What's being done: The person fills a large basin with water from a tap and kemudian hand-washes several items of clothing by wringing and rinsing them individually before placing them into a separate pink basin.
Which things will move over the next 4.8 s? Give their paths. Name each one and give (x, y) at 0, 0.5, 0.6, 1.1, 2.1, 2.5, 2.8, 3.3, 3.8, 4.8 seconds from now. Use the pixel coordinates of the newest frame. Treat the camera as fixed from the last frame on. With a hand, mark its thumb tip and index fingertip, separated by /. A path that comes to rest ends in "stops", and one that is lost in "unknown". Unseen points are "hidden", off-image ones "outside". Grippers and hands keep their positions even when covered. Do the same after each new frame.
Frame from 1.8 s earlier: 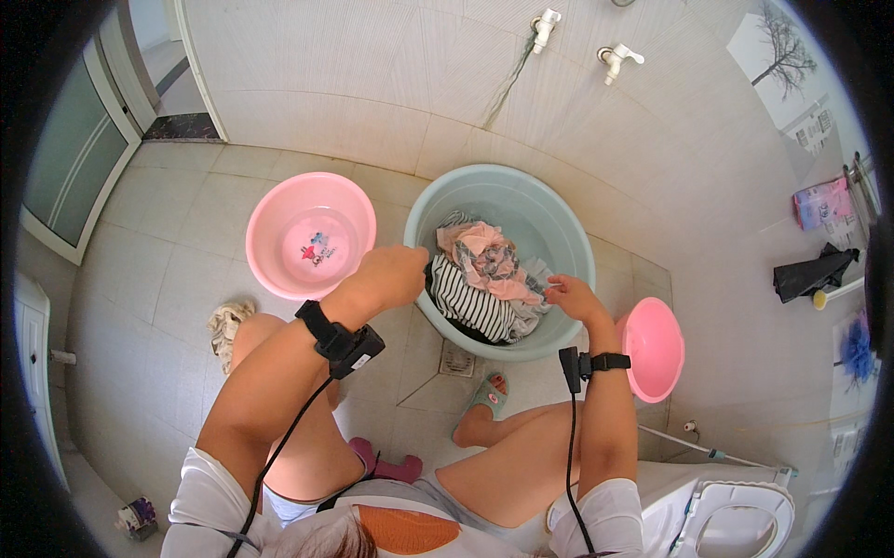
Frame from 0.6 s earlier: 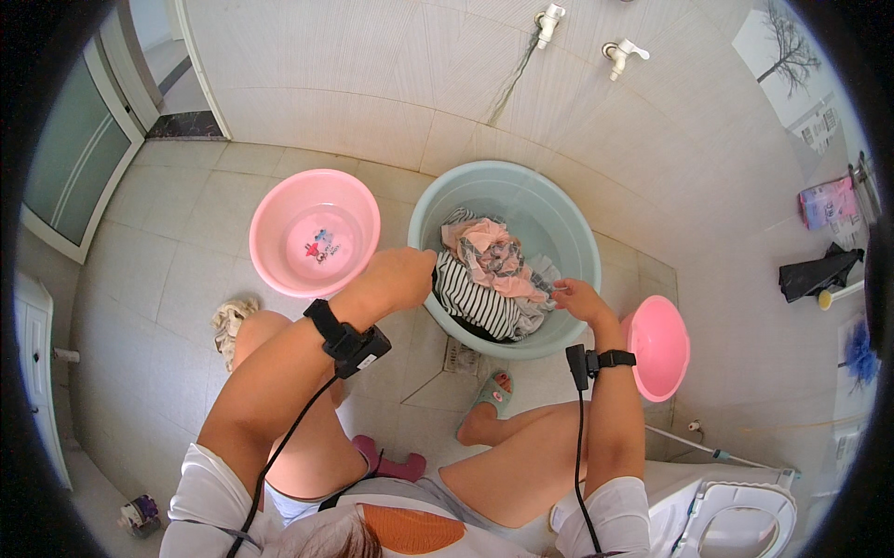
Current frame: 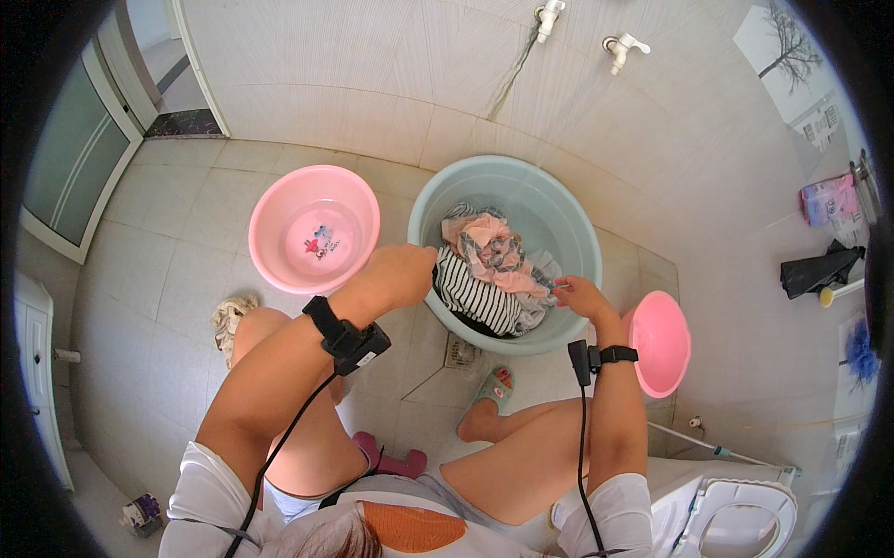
left hand: (423, 273)/(424, 267) (425, 276)/(428, 264) (425, 276)/(427, 264) (423, 274)/(426, 262) (423, 271)/(420, 270) (425, 275)/(428, 262) (430, 275)/(432, 263) (424, 274)/(425, 262) (448, 277)/(449, 269) (434, 276)/(436, 262)

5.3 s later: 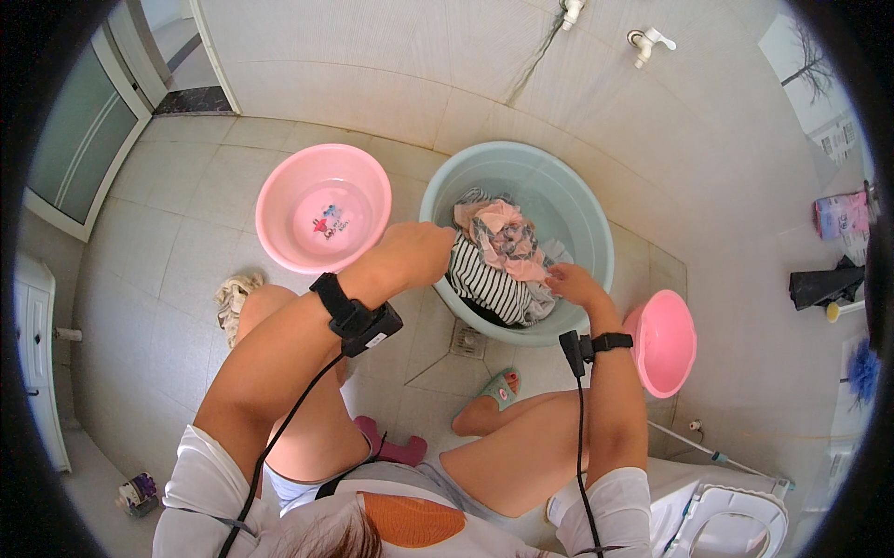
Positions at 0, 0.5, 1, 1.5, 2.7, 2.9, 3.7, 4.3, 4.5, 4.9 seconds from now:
right hand: (546, 280)/(550, 270) (539, 276)/(541, 267) (529, 278)/(531, 265) (470, 315)/(476, 304) (471, 325)/(466, 293) (473, 327)/(465, 296) (544, 284)/(544, 265) (545, 286)/(546, 269) stops

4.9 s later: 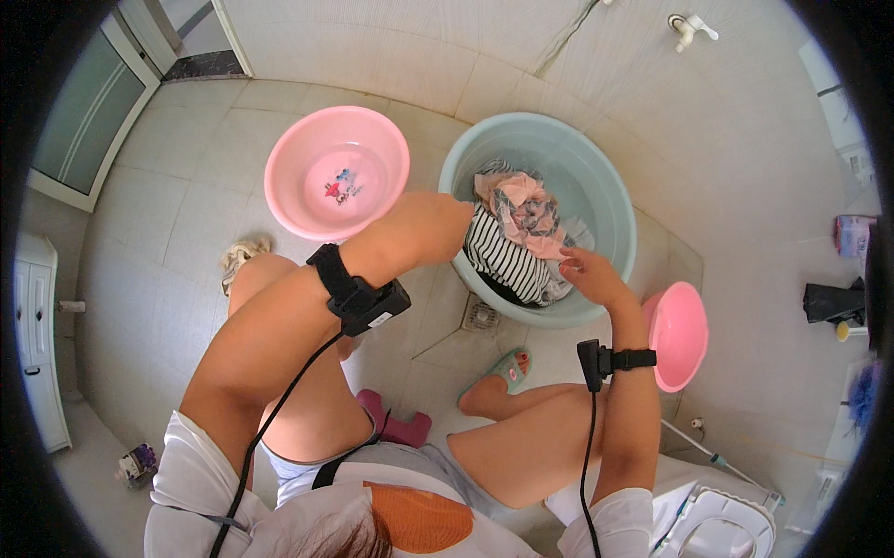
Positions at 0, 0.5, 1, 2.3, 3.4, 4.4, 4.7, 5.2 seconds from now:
right hand: (563, 269)/(565, 251) (559, 269)/(561, 251) (556, 271)/(556, 253) (547, 273)/(546, 255) (554, 265)/(556, 248) stops

